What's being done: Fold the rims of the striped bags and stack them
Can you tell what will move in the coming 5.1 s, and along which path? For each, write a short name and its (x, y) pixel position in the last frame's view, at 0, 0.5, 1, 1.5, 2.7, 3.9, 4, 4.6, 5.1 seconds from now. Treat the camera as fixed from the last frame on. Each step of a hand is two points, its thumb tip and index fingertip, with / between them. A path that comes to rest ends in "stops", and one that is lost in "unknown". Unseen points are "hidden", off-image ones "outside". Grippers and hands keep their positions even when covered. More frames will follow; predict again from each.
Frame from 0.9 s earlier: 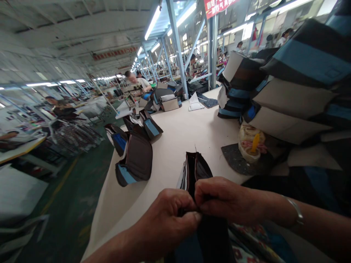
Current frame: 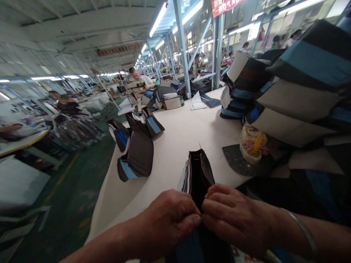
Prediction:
dark bag with blue and brown stripes: (200, 218) (202, 221) (201, 227) (204, 226) (183, 194) (188, 196) (187, 198) (189, 206) (196, 211)
left hand: (197, 221)/(192, 233) (197, 217)/(191, 230) (191, 226)/(183, 233) (199, 219)/(192, 229) (175, 176)/(167, 179) (174, 181)/(175, 182) (179, 186)/(185, 178) (201, 199)/(197, 198) (202, 204)/(198, 200)
right hand: (217, 230)/(208, 230) (211, 220)/(215, 222) (211, 226)/(217, 229) (204, 222)/(220, 225) (227, 173)/(226, 171) (207, 191)/(211, 186) (202, 186)/(208, 184) (208, 185)/(214, 188) (210, 199)/(210, 196)

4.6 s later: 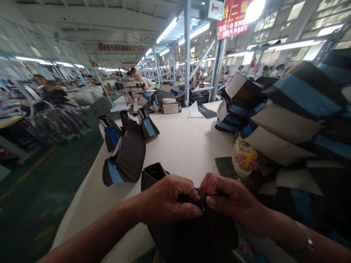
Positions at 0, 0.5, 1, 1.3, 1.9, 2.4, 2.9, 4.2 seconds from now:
dark bag with blue and brown stripes: (188, 223) (194, 229) (195, 236) (196, 238) (196, 237) (205, 230) (203, 206) (182, 225)
left hand: (202, 215)/(196, 213) (201, 220)/(196, 215) (195, 216)/(196, 220) (210, 220)/(197, 221) (202, 217)/(202, 223) (204, 224)/(200, 231) (202, 205)/(195, 212) (175, 227)/(175, 232)
right hand: (210, 200)/(216, 203) (212, 215)/(211, 212) (211, 215)/(212, 213) (210, 215)/(209, 213) (216, 214)/(214, 220) (223, 212)/(218, 220) (219, 223)/(223, 214) (188, 227)/(186, 212)

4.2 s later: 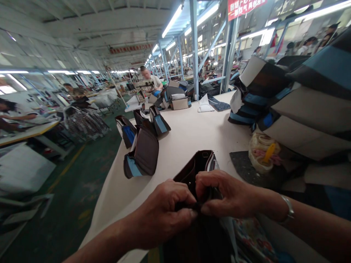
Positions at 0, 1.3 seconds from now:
dark bag with blue and brown stripes: (199, 216) (208, 223)
left hand: (192, 216)/(192, 221) (200, 236)/(199, 243)
right hand: (205, 217)/(202, 203) (219, 223)/(213, 224)

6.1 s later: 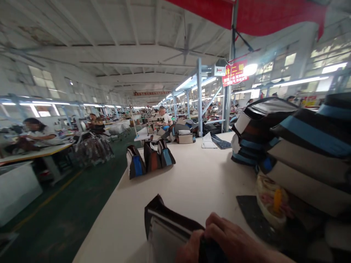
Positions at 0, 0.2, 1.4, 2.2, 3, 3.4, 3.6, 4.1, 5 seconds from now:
dark bag with blue and brown stripes: (181, 237) (176, 235) (216, 260) outside (223, 248) (202, 259) (200, 262) outside outside
right hand: (212, 254)/(207, 240) (217, 254)/(222, 257) (235, 244)/(231, 239) outside outside/(229, 243) unknown

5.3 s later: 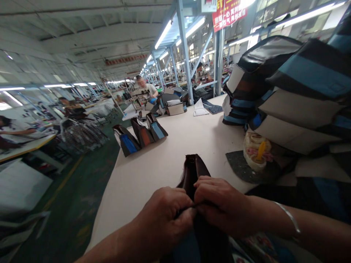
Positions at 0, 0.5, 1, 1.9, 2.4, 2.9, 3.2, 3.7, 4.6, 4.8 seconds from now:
dark bag with blue and brown stripes: (199, 221) (196, 225) (205, 232) (200, 206) (187, 194) (177, 185) (192, 210) (195, 210) (192, 209) (194, 214)
left hand: (193, 214)/(184, 225) (197, 211)/(179, 231) (196, 228)/(192, 242) (178, 199)/(179, 211) unknown
right hand: (206, 208)/(203, 213) (212, 232)/(202, 220) (207, 225)/(210, 232) (217, 207)/(215, 192) unknown

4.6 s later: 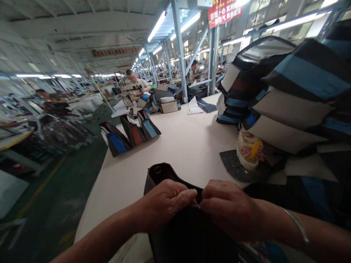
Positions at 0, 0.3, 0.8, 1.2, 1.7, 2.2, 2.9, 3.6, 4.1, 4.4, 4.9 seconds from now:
dark bag with blue and brown stripes: (188, 223) (190, 228) (195, 227) (191, 221) (175, 239) (181, 234) (182, 235) (183, 234) (188, 237) (187, 239) (193, 236)
left hand: (198, 193)/(190, 215) (203, 216)/(198, 222) (206, 219)/(197, 227) (173, 202)/(167, 211) (181, 230)/(175, 229) (186, 226)/(171, 226) (183, 234)/(175, 234) (175, 232)/(174, 233) (172, 234)/(175, 235) (176, 234)/(175, 238) (180, 241)/(178, 246)
right hand: (212, 209)/(209, 219) (217, 218)/(214, 222) (214, 220)/(222, 226) (214, 242)/(205, 207) (189, 250)/(186, 214) (186, 225)/(187, 216) (191, 228)/(188, 217) (199, 222)/(190, 219) (201, 222)/(196, 220) (197, 218)/(192, 220) (195, 203)/(193, 208)

